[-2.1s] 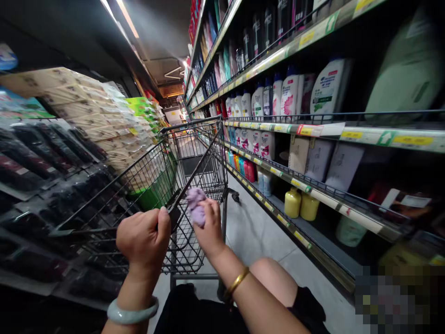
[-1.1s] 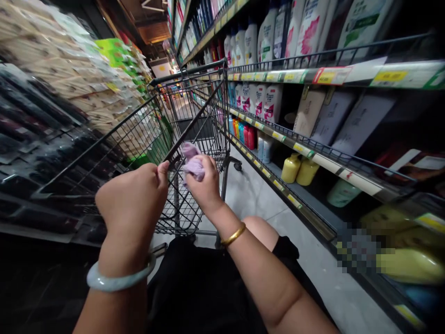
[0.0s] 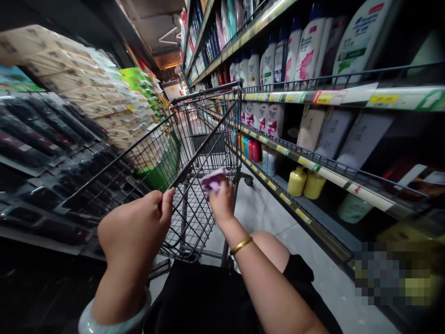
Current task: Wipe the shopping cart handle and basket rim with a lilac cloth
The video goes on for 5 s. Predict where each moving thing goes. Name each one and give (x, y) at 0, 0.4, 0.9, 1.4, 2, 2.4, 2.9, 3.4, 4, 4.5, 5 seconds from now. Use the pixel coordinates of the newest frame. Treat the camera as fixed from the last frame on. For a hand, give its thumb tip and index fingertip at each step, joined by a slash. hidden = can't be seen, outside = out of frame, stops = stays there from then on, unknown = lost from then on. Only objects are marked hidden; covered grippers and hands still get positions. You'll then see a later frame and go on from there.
lilac cloth: (213, 183) (212, 175) (210, 185) (207, 192) (208, 201) (202, 196) (198, 195) (194, 193) (190, 193) (175, 168) (189, 181)
black wire shopping cart: (186, 169) (186, 170) (184, 170) (178, 173) (183, 164) (185, 163) (188, 167) (186, 167) (179, 168) (176, 171) (168, 174)
left hand: (169, 193)/(157, 214) (168, 194)/(156, 215) (167, 186)/(156, 206) (173, 179)/(164, 196) (174, 168)/(166, 183) (173, 169)/(164, 184) (158, 179)/(149, 194) (132, 198)/(122, 214) (141, 180)/(143, 170) (164, 163)/(164, 175) (154, 165)/(155, 179)
right hand: (212, 192)/(213, 182) (207, 184)/(206, 169) (207, 196)/(207, 188) (206, 200)/(206, 192) (205, 206)/(205, 200) (202, 201)/(202, 194) (200, 194)/(201, 186) (195, 197)/(194, 189) (194, 200)/(193, 191) (171, 166)/(170, 159) (197, 181)/(193, 174)

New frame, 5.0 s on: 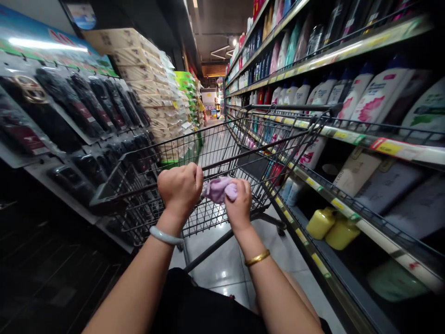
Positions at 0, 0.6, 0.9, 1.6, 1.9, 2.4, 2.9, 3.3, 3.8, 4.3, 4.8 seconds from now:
lilac cloth: (222, 190) (242, 194) (224, 197) (237, 193) (220, 196) (219, 177) (233, 179) (223, 190) (213, 193) (222, 193) (223, 197)
black wire shopping cart: (207, 178) (198, 184) (192, 181) (197, 184) (195, 182) (194, 182) (195, 181) (197, 178) (198, 174) (196, 176) (200, 174)
left hand: (199, 167)/(193, 179) (195, 170)/(193, 182) (192, 168)/(190, 182) (200, 175)/(197, 170) (195, 174)/(196, 170) (193, 175)/(196, 171) (190, 176)/(194, 171) (187, 172)/(190, 170) (178, 170)/(181, 168) (209, 170)/(206, 151) (209, 168)/(205, 162)
right hand: (229, 192)/(228, 184) (246, 194)/(246, 189) (231, 199)/(227, 194) (238, 196)/(239, 190) (221, 200)/(221, 195) (219, 186)/(217, 176) (233, 187)/(234, 181) (225, 194)/(222, 191) (218, 196)/(214, 193) (224, 195)/(222, 191) (228, 193)/(225, 190)

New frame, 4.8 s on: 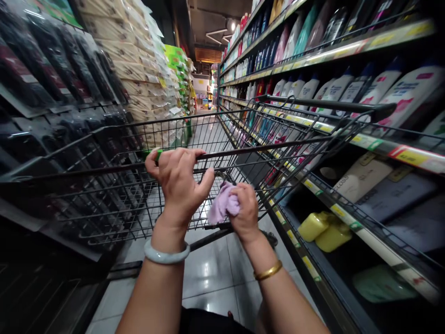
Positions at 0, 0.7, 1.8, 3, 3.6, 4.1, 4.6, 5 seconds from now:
lilac cloth: (224, 203) (272, 183) (237, 203) (279, 199) (254, 218) (251, 215) (233, 215) (256, 216)
black wire shopping cart: (198, 174) (194, 177) (202, 185) (235, 186) (217, 194) (211, 184) (221, 178) (235, 172)
left hand: (211, 166)/(206, 157) (204, 166)/(198, 162) (218, 167)/(213, 146) (225, 151)/(213, 176) (211, 161)/(203, 189) (216, 152)/(211, 175) (214, 144)/(212, 163) (268, 156)/(258, 153)
right hand: (231, 198)/(228, 194) (276, 185)/(283, 181) (241, 209)/(236, 206) (288, 202)/(283, 197) (242, 230)/(235, 229) (232, 224)/(226, 221) (235, 216)/(232, 214) (263, 211)/(259, 211)

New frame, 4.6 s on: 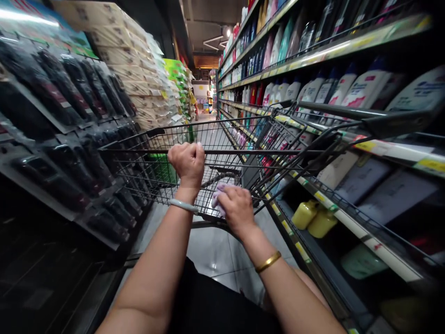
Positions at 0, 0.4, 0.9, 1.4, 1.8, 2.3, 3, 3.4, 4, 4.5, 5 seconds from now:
lilac cloth: (219, 198) (235, 196) (263, 175) (278, 183) (237, 195) (237, 193) (243, 190) (236, 158) (248, 163) (229, 151) (233, 199)
black wire shopping cart: (207, 169) (215, 163) (211, 164) (209, 166) (206, 166) (206, 165) (213, 164) (199, 164) (179, 179) (174, 188) (172, 189)
left hand: (200, 144)/(200, 159) (237, 151)/(233, 149) (238, 154)/(230, 150) (236, 157)/(230, 150) (235, 162)/(232, 147) (235, 164)/(231, 148) (230, 152)/(231, 152) (226, 147)/(224, 157) (215, 155)/(216, 161) (203, 160)/(204, 169) (200, 162)/(200, 171)
right hand: (221, 198)/(219, 197) (239, 192)/(237, 193) (268, 181)/(263, 175) (281, 178)/(280, 174) (239, 195)/(236, 194) (236, 195)/(234, 191) (245, 189)/(240, 186) (244, 152)/(240, 145) (230, 157)/(229, 155) (214, 139)/(215, 129) (210, 174)/(219, 172)

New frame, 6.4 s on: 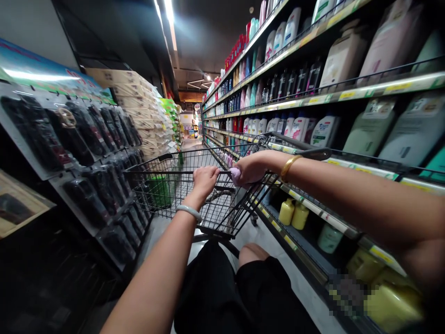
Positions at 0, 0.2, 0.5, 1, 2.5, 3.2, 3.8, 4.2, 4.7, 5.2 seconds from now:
lilac cloth: (236, 175) (228, 175) (241, 173) (239, 175) (282, 148) (271, 147) (285, 140) (280, 143) (257, 143) (238, 144)
black wire shopping cart: (198, 187) (199, 187) (199, 186) (207, 188) (212, 185) (212, 183) (224, 177) stops
left hand: (219, 170)/(217, 177) (218, 170)/(217, 177) (217, 171)/(215, 178) (218, 172)/(218, 178) (237, 164)/(233, 179) (227, 161)/(226, 171) (259, 150)/(261, 156) (247, 152)/(251, 157) (219, 153)/(224, 158) unknown
right hand: (236, 189)/(238, 185) (229, 184)/(232, 179) (242, 187)/(245, 182) (240, 180)/(239, 178) (281, 146)/(282, 148) (273, 152)/(265, 149) (283, 139)/(281, 139) (279, 140)/(276, 143) (253, 142)/(254, 144) (234, 145)/(233, 143)

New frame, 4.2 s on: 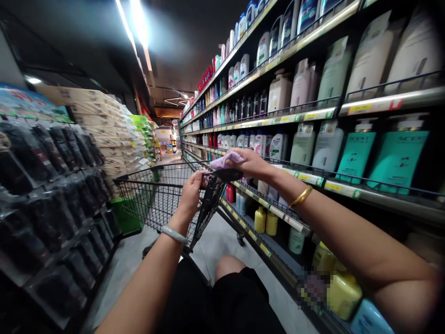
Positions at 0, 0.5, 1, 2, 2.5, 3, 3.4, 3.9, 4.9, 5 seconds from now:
lilac cloth: (227, 161) (210, 162) (192, 163) (172, 161) (153, 165) (153, 175) (151, 176) (159, 170) (153, 171) (190, 164)
black wire shopping cart: (179, 195) (184, 197) (182, 196) (177, 195) (170, 202) (166, 201) (165, 201) (168, 199) stops
left hand: (200, 170)/(208, 174) (175, 172)/(183, 177) unknown
right hand: (225, 160)/(225, 161) (204, 162)/(208, 163) (186, 165)/(189, 163) (168, 145)/(165, 152) (148, 164)/(156, 165) (135, 167)/(141, 165) (135, 179)/(140, 173) (153, 171)/(154, 166) (154, 174)/(151, 166) (186, 162)/(184, 159)

